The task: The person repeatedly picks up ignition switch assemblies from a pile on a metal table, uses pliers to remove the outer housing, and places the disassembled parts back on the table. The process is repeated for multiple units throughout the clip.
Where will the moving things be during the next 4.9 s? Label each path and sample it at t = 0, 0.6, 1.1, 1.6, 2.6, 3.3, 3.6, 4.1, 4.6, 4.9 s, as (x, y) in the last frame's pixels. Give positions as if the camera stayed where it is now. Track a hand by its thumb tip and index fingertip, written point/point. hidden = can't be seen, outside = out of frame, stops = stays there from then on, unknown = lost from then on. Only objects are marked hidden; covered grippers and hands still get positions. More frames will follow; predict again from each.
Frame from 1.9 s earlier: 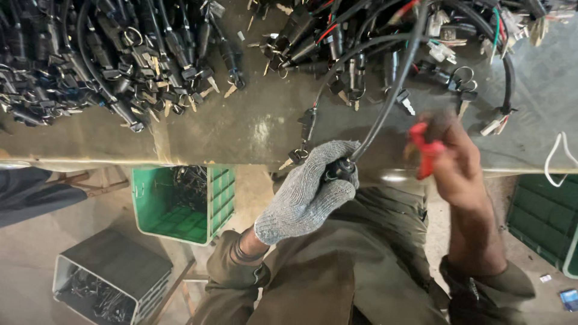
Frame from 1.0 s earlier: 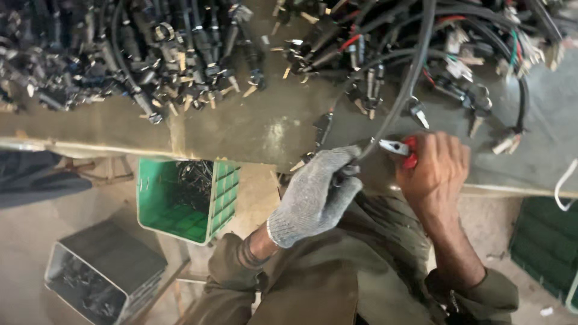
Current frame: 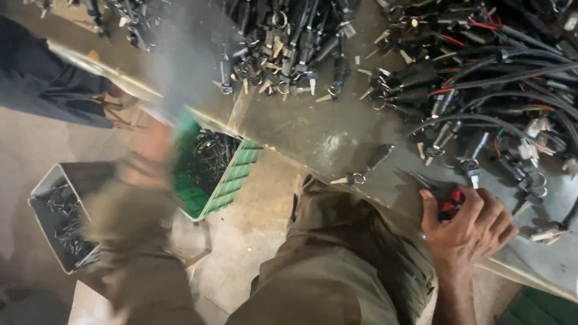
red-handled needle-nose pliers: (449, 200) (449, 199) (476, 208) (476, 208) (447, 216) (456, 208) (454, 211) (458, 204) (456, 203) (452, 204)
black ignition switch with cable: (380, 156) (388, 151) (398, 187) (401, 195) (406, 196) (397, 197) (398, 204) (418, 190) (411, 185) (409, 185)
left hand: (223, 24)/outside (399, 173)/(382, 141) (399, 199)/(407, 171) (401, 218)/(408, 182) (409, 218)/(416, 183) (398, 215)/(409, 188) (401, 219)/(410, 196) (418, 210)/(426, 173) (409, 198)/(416, 173) (412, 198)/(415, 173)
right hand: (428, 202)/(463, 199) (426, 190)/(467, 189) (439, 180)/(431, 172) (433, 193)/(423, 191) (436, 206)/(450, 202) (439, 180)/(474, 205) (442, 184)/(477, 208) (455, 203)/(476, 195) (449, 189)/(468, 194) (449, 200)/(464, 204)

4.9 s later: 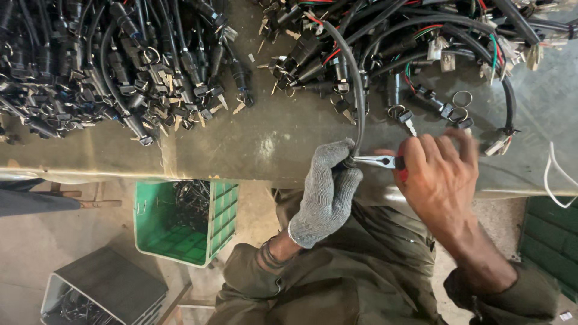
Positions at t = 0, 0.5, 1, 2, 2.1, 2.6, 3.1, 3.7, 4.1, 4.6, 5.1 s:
red-handled needle-nose pliers: (396, 162) (394, 168) (394, 170) (424, 123) stops
black ignition switch with cable: (349, 162) (352, 164) (352, 165) (323, 177) (322, 174) (334, 173) (335, 173) (332, 174) (329, 170) (326, 170) (331, 170)
left hand: (358, 173)/(346, 148) (361, 168)/(349, 150) (362, 170)/(349, 152) (337, 201)/(327, 147) (336, 197)/(331, 149) (344, 193)/(343, 152) (342, 193)/(343, 154) (336, 194)/(339, 155) (334, 188)/(335, 150) stops
right hand: (397, 158)/(410, 156) (397, 164)/(406, 158) (394, 173)/(406, 164) (374, 172)/(369, 151) (389, 172)/(377, 159) (384, 169)/(378, 165) (378, 165)/(374, 166) (381, 179)/(357, 171) (365, 174)/(349, 169) (359, 171)/(346, 167) (364, 165)/(359, 159)

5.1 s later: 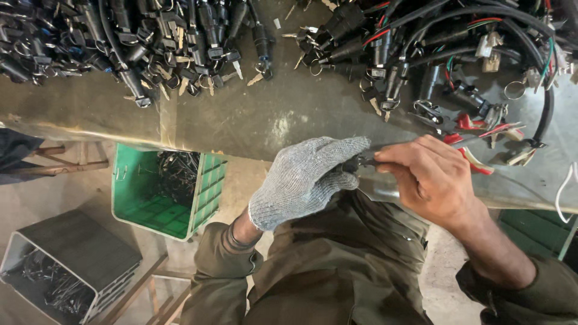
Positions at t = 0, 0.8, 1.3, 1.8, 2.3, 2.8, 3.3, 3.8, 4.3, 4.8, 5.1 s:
red-handled needle-nose pliers: (456, 129) (456, 129) (456, 129) (456, 129) (453, 134) (405, 149) (403, 152) (403, 156) (408, 162) (414, 177) (399, 161)
black ignition switch with cable: (354, 162) (359, 142) (365, 153) (365, 154) (361, 133) (372, 156) (373, 164) (367, 160) (374, 152) (380, 186) (370, 167)
left hand: (356, 184)/(363, 140) (348, 151)/(352, 137) (354, 157)/(361, 121) (357, 152)/(362, 119) (366, 147)/(370, 114) (381, 175)/(384, 126) (376, 188)/(386, 128) (380, 176)/(374, 125) (364, 162)/(377, 137) (382, 202)/(402, 147) (372, 176)/(384, 124)
right hand: (387, 161)/(386, 155) (369, 141)/(384, 137) (373, 167)/(371, 149) (365, 168)/(365, 156) (419, 139)/(469, 110) (383, 157)/(385, 138) (387, 162)/(396, 142) (385, 162)/(401, 143) (388, 165)/(406, 157) (375, 176)/(392, 146) (374, 166)/(383, 149)

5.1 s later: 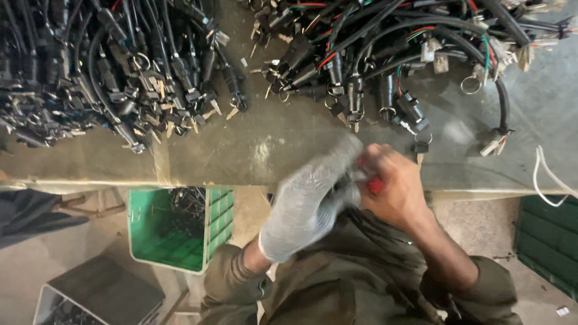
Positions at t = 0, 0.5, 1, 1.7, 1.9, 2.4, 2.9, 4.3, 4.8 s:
red-handled needle-nose pliers: (368, 175) (379, 145) stops
black ignition switch with cable: (343, 185) (81, 44) hidden hidden hidden hidden hidden hidden hidden
black ignition switch with long cable: (320, 66) (320, 66) (351, 128) (367, 148) (332, 166) (426, 236) (338, 144) (375, 168) (374, 173)
left hand: (349, 193)/(347, 142) (123, 53)/(20, 4) (359, 152)/(356, 128) (330, 140)/(355, 137) (306, 130)/(332, 143) (428, 247)/(429, 229) (326, 141)/(348, 121) (367, 177)/(365, 157) (379, 205)/(386, 164)
right hand: (357, 180)/(361, 163) (382, 102)/(390, 76) (405, 93)/(406, 83) (380, 171)/(388, 173) (348, 184)/(346, 167) (494, 236)/(459, 233) (369, 152)/(363, 127) (382, 180)/(369, 163) (373, 179)/(361, 170)

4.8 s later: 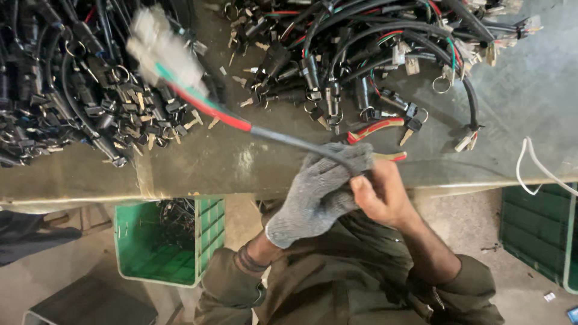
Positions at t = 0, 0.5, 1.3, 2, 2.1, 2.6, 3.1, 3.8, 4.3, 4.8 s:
red-handled needle-nose pliers: (359, 144) (359, 144) (409, 148) (363, 164) (355, 167) (362, 179) (355, 180) (354, 166) (361, 145) (361, 145)
black ignition switch with long cable: (356, 172) (345, 177) (339, 167) (328, 184) (323, 176) (336, 182) (336, 171) (331, 163) hidden hidden
black ignition switch with cable: (331, 96) (331, 96) (331, 96) (331, 96) (331, 96) (331, 96) (331, 96) (331, 96) (331, 96) (348, 127)
left hand: (362, 202)/(365, 162) (344, 186)/(351, 177) (328, 177)/(343, 162) (341, 202)/(328, 141) (341, 196)/(320, 141) (342, 190)/(325, 151) (334, 185)/(323, 139) (337, 176)/(321, 128) (148, 76)/(53, 66) (353, 152)/(346, 112)
right hand: (356, 178)/(345, 170) (346, 188)/(329, 158) (378, 170)/(380, 147) (347, 169)/(357, 151) (355, 174)/(356, 157) (358, 180)/(364, 167) (349, 186)/(356, 165) (353, 166)/(360, 155) (369, 67)/(376, 44) (408, 82)/(404, 76)

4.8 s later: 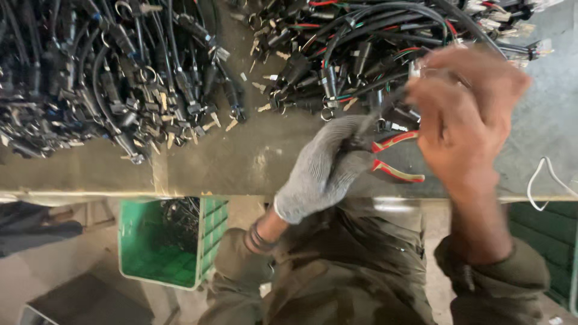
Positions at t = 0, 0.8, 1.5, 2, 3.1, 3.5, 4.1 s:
red-handled needle-nose pliers: (377, 155) (377, 175) (356, 154) (363, 157) stops
black ignition switch with cable: (363, 135) (325, 169) (325, 159) hidden hidden hidden hidden
black ignition switch with cable: hidden (360, 58) (360, 58) (361, 62) (374, 125) (301, 217) (379, 171)
left hand: (367, 160)/(361, 121) (347, 185)/(325, 138) (338, 165)/(312, 124) (225, 92)/(175, 52) (346, 182)/(357, 166) (364, 169)/(381, 146) (295, 147)/(329, 146)
right hand: (424, 95)/(422, 90) (356, 182)/(351, 171) (341, 158)/(366, 133) (361, 99)/(364, 84) (392, 125)/(404, 112) (332, 224)/(340, 198) (357, 179)/(361, 186)

